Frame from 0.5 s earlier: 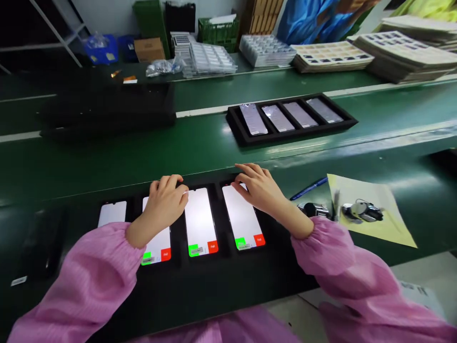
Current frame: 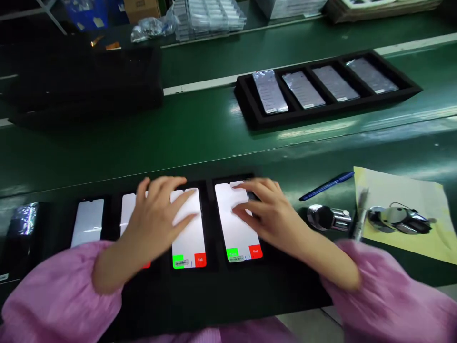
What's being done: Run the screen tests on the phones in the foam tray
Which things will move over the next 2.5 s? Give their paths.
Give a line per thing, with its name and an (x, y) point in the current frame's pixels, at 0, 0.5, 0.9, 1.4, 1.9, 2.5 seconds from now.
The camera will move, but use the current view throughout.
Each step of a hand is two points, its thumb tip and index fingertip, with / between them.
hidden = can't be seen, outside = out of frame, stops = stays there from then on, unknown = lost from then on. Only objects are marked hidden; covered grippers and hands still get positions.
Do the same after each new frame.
clear protective screen film: (239, 223) (233, 233) (229, 241) (234, 241) (232, 195) (231, 191)
left hand: (195, 215)/(197, 199) (199, 260)/(215, 266) (186, 218)/(198, 221) (176, 214)/(194, 212) (170, 197)/(170, 191) (174, 208)/(175, 209)

